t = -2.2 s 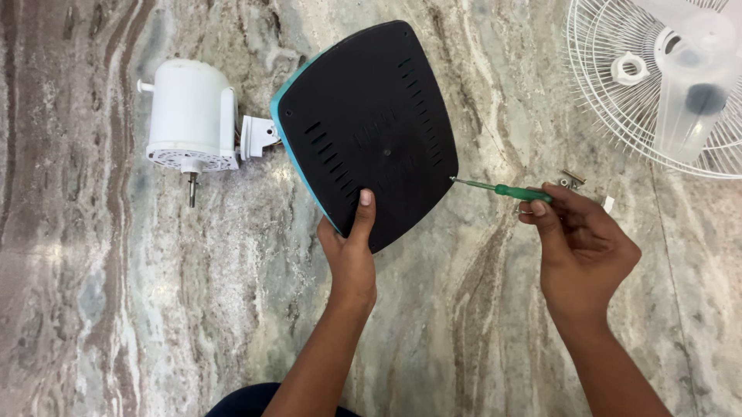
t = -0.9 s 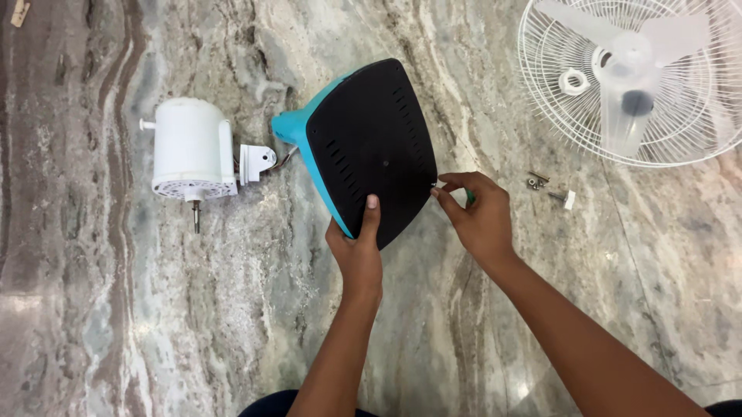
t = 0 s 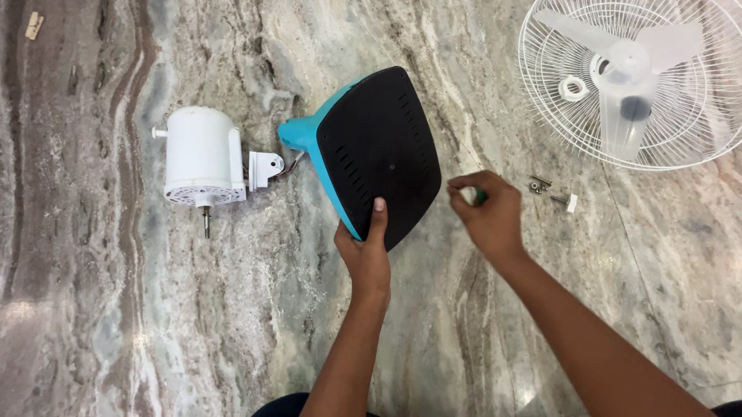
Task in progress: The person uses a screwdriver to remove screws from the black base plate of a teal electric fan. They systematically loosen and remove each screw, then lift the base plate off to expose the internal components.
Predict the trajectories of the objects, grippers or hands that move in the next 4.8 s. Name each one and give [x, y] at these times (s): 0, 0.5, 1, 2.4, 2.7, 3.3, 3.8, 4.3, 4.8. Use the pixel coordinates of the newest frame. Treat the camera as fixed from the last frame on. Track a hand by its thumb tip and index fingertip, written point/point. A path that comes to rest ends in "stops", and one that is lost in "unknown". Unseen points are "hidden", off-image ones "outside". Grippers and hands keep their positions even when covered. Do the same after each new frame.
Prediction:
green screwdriver: [479, 196] [554, 227] [544, 213] [557, 209] [557, 199] [520, 188] [418, 126] [404, 140] [419, 157]
black base plate: [380, 156] [387, 155] [391, 157] [397, 205] [399, 192] [417, 215] [432, 225] [426, 232] [428, 232]
teal fan base: [315, 148] [331, 142] [342, 138] [355, 211] [360, 269] [391, 229] [377, 282] [364, 303] [373, 295]
small metal screw: [448, 188] [524, 216] [515, 201] hidden hidden hidden hidden hidden hidden
left hand: [381, 199]/[379, 199] [388, 199]/[382, 196] [391, 200]/[388, 204] [382, 190]/[304, 144] [397, 139]/[365, 88] [410, 217]/[369, 148] [411, 242]/[375, 190] [416, 238]/[383, 190] [417, 234]/[382, 187]
right hand: [454, 193]/[453, 186] [529, 225]/[529, 219] [517, 206]/[520, 199] [559, 195]/[563, 163] [566, 182]/[580, 146] [532, 173]/[534, 155] [410, 120]/[407, 101] [391, 140]/[390, 121] [419, 153]/[417, 139]

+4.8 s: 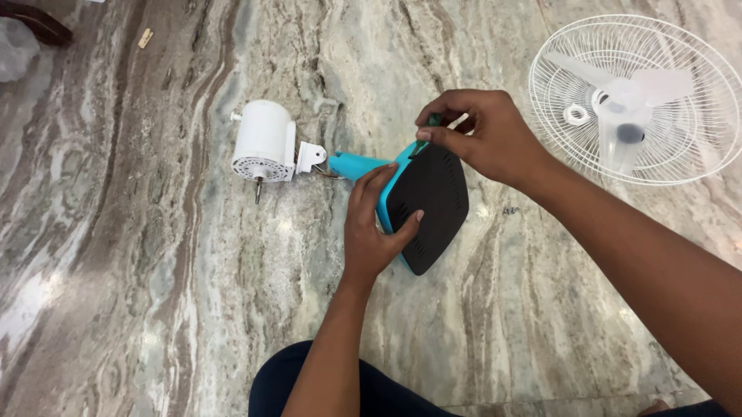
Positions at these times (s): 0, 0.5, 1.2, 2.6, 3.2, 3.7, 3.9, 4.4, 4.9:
green screwdriver: [423, 139] [428, 142] [436, 147] [607, 218] [603, 212] [603, 206] [602, 206] [598, 201] [594, 198]
black base plate: [428, 207] [429, 205] [430, 206] [436, 211] [446, 214] [487, 234] [520, 212] [533, 87] [467, 127]
teal fan base: [386, 189] [387, 183] [391, 184] [409, 193] [403, 220] [440, 239] stops
left hand: [419, 212]/[394, 166] [420, 210]/[394, 161] [423, 210]/[395, 162] [426, 190]/[410, 162] [439, 201]/[418, 161] [497, 205]/[490, 181] [538, 171]/[541, 143] [515, 74]/[536, 53] [485, 148]/[492, 144]
right hand: [423, 135]/[422, 127] [433, 149]/[430, 135] [448, 160]/[441, 145] [629, 223]/[625, 211] [625, 213]/[620, 205] [624, 203]/[618, 202] [625, 201]/[618, 199] [623, 197]/[616, 196] [616, 192]/[608, 191]

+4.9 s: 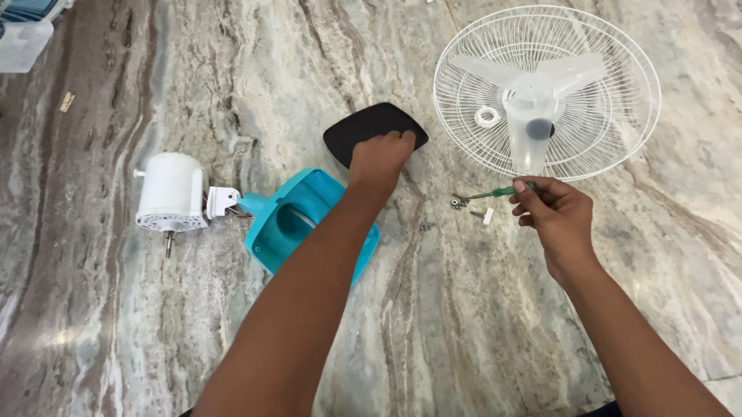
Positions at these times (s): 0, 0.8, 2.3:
green screwdriver: [500, 192] [497, 198] [371, 245]
teal fan base: [304, 226] [304, 226] [293, 198]
left hand: [396, 152]/[402, 147] [283, 154]/[267, 148] [287, 242]/[296, 235]
right hand: [518, 185]/[515, 183] [513, 191]/[511, 188] [392, 262]/[387, 244]

